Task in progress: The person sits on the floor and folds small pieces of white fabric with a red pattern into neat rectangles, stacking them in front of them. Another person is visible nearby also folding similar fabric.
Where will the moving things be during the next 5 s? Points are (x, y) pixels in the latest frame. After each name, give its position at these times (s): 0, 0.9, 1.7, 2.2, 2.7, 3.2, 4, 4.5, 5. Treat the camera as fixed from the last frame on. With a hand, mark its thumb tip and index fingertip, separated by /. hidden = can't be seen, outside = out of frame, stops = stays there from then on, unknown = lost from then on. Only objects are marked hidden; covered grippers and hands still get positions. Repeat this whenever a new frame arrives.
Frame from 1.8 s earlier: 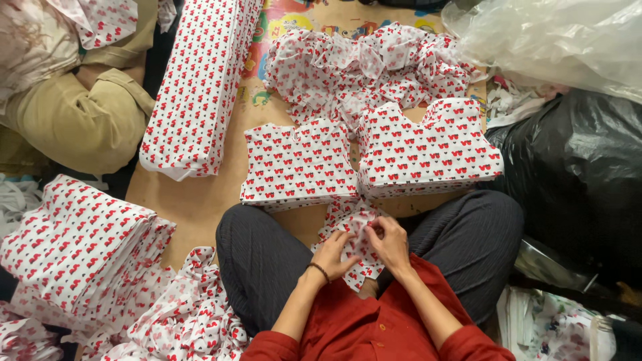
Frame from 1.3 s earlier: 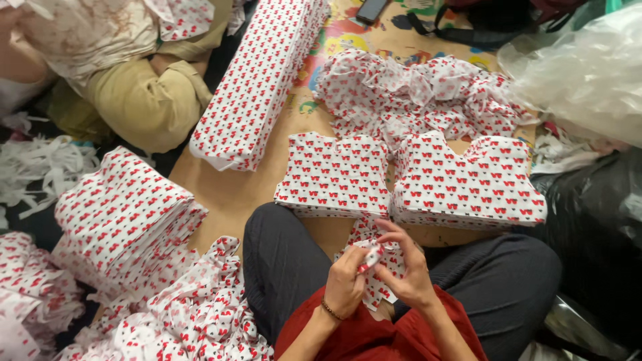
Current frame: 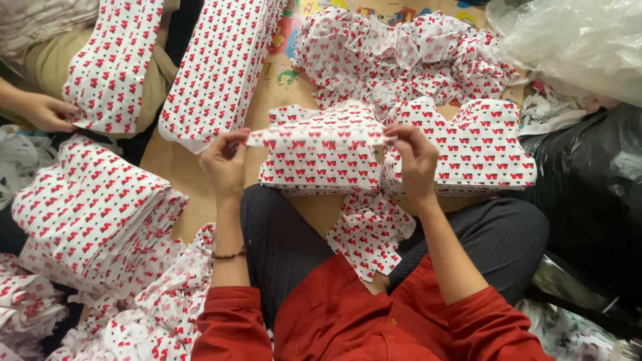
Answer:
white fabric piece with red pattern: (319, 130) (322, 151) stops
white fabric piece with red pattern: hidden (365, 233) (374, 230) (382, 229) (374, 222) (354, 219) (373, 244) (366, 246) (331, 201)
left hand: (248, 139)/(249, 134) (271, 178)/(267, 179) (359, 217)/(358, 218) (348, 206)/(375, 214) (335, 208)/(336, 204) (336, 233)/(338, 216) (326, 241)/(335, 235) (343, 255)/(346, 230) (275, 189)/(271, 186)
right hand: (395, 138)/(386, 135) (386, 209)/(384, 197) (388, 223)/(387, 224) (413, 215)/(406, 206) (415, 230)/(418, 208) (393, 238)/(390, 226) (412, 234)/(395, 216) (412, 217)/(403, 216) (392, 183)/(405, 164)

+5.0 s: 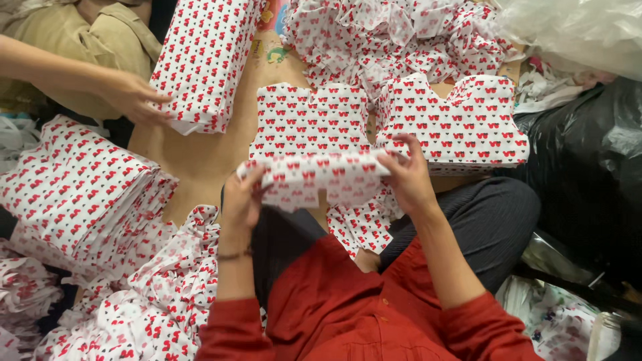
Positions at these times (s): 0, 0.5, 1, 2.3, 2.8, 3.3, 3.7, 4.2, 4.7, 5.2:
white fabric piece with red pattern: (319, 176) (307, 111) (315, 126) (320, 127) (320, 127) (320, 127) (320, 127) (320, 127) hidden hidden
white fabric piece with red pattern: hidden hidden hidden (367, 211) (360, 202) (352, 208) (352, 185) (325, 160) (307, 116) (310, 129)
left hand: (265, 166)/(260, 163) (259, 130)/(254, 132) (255, 157)/(246, 150) (376, 240)/(368, 204) (341, 210)/(355, 205) (333, 209)/(333, 206) (295, 189)/(300, 179) (253, 157)/(261, 150) (252, 137)/(255, 134) (259, 159)/(259, 157)
right hand: (381, 158)/(394, 139) (355, 137)/(351, 129) (367, 170)/(364, 158) (373, 205)/(371, 207) (368, 212)/(367, 185) (378, 211)/(366, 198) (402, 191)/(392, 179) (389, 146)/(383, 135) (360, 131)/(355, 134) (356, 167)/(352, 156)

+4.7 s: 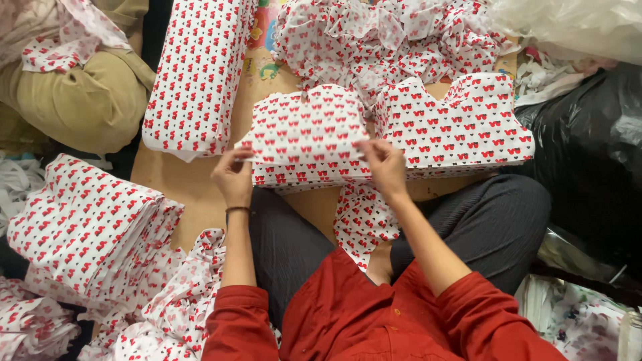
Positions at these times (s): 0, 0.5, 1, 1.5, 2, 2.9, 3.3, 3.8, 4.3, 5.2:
white fabric piece with red pattern: (305, 130) (310, 141) (310, 143) (310, 143) (310, 143) (310, 143) (310, 143) (310, 143) (310, 143) hidden
white fabric piece with red pattern: hidden hidden (366, 227) (372, 230) (373, 230) (356, 237) (308, 218) (322, 239) (302, 116) (311, 143)
left hand: (252, 157)/(254, 155) (261, 177)/(261, 175) (278, 178)/(272, 174) (380, 247)/(373, 218) (361, 235)/(375, 225) (333, 243)/(340, 234) (291, 226)/(305, 208) (275, 244)/(285, 232) (220, 136)/(224, 126) (257, 176)/(254, 176)
right hand: (359, 143)/(354, 146) (358, 176)/(354, 166) (393, 209)/(391, 205) (370, 226)/(370, 223) (376, 238)/(366, 219) (386, 228)/(388, 223) (367, 218)/(363, 191) (364, 220)/(356, 212) (381, 117)/(364, 104) (388, 199)/(378, 188)

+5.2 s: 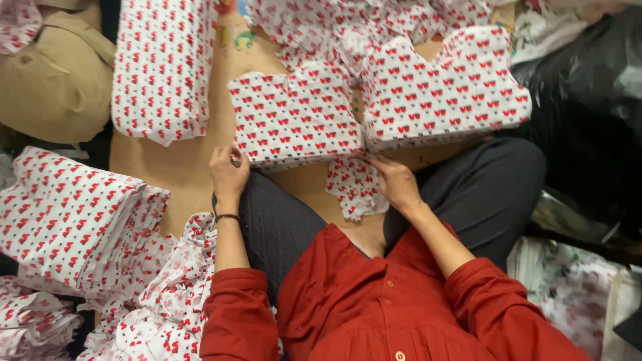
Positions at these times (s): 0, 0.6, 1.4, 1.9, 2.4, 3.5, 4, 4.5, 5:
white fabric piece with red pattern: (356, 191) (363, 191) (367, 196) (365, 182) (352, 193) (356, 201) (341, 202) (364, 199) (370, 189)
left hand: (241, 156)/(238, 157) (363, 225)/(362, 217) (339, 173)/(355, 189) (320, 177)/(324, 184) (345, 196)/(345, 191) (352, 202)/(356, 196) (359, 202)/(345, 223) (345, 208)/(328, 229) (307, 203)/(306, 200)
right hand: (379, 171)/(368, 160) (364, 195)/(367, 192) (390, 180)/(383, 186) (408, 175)/(409, 179) (400, 188)/(399, 190) (371, 197)/(367, 199) (348, 236)/(349, 201) (389, 183)/(381, 184) (421, 175)/(408, 161)

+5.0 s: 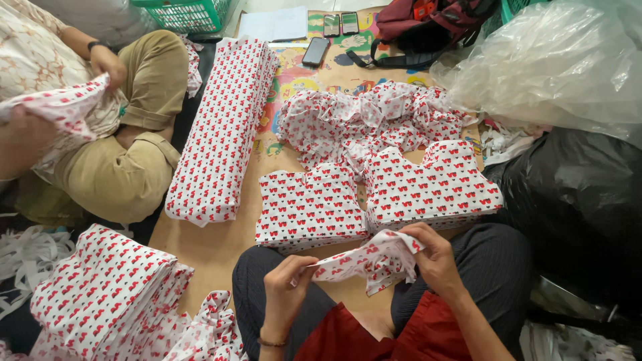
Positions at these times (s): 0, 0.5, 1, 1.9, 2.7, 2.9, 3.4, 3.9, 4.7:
white fabric piece with red pattern: (369, 259) (320, 244) (302, 197) (311, 206) stops
white fabric piece with red pattern: hidden hidden (373, 261) (380, 258) (377, 265) (380, 258) (383, 254) (385, 250) (361, 270)
left hand: (317, 267)/(317, 264) (254, 231)/(258, 225) (255, 227)/(257, 223) (296, 239)/(294, 238) (367, 270)/(361, 271) (363, 269)/(356, 270) (349, 256)/(355, 254) (320, 253)/(327, 243) (360, 274)/(356, 272)
right hand: (410, 247)/(398, 235) (365, 201)/(365, 202) (342, 216)/(341, 213) (394, 262)/(394, 255) (381, 255)/(382, 257) (391, 245)/(394, 256) (406, 233)/(402, 238) (437, 228)/(429, 217) (371, 267)/(370, 274)

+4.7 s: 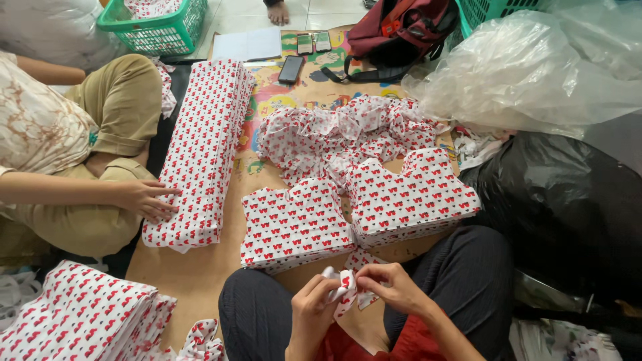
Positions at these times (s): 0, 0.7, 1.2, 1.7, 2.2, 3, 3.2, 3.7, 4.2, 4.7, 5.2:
white fabric piece with red pattern: (347, 286) (378, 290) (344, 276) (318, 267) (271, 204) (286, 219) (295, 219) stops
white fabric piece with red pattern: hidden hidden hidden hidden (358, 276) (358, 276) (358, 276) (362, 269) (369, 283) (362, 289) (351, 295)
left hand: (347, 289)/(343, 288) (355, 307)/(352, 314) (307, 283)/(315, 267) (304, 285)/(292, 266) (221, 213)/(220, 213) (246, 259)/(246, 256) (247, 263)/(245, 260) (280, 266)/(272, 258) (359, 294)/(359, 274) (348, 284)/(354, 280) (356, 283)/(344, 288)
right hand: (357, 281)/(357, 288) (373, 278)/(374, 278) (387, 262)/(383, 253) (351, 262)/(351, 243) (329, 187)/(325, 176) (338, 233)/(335, 223) (361, 256)/(356, 241) (372, 274)/(378, 262) (363, 267)/(368, 273) (367, 283)/(366, 265) (354, 287)/(353, 282)

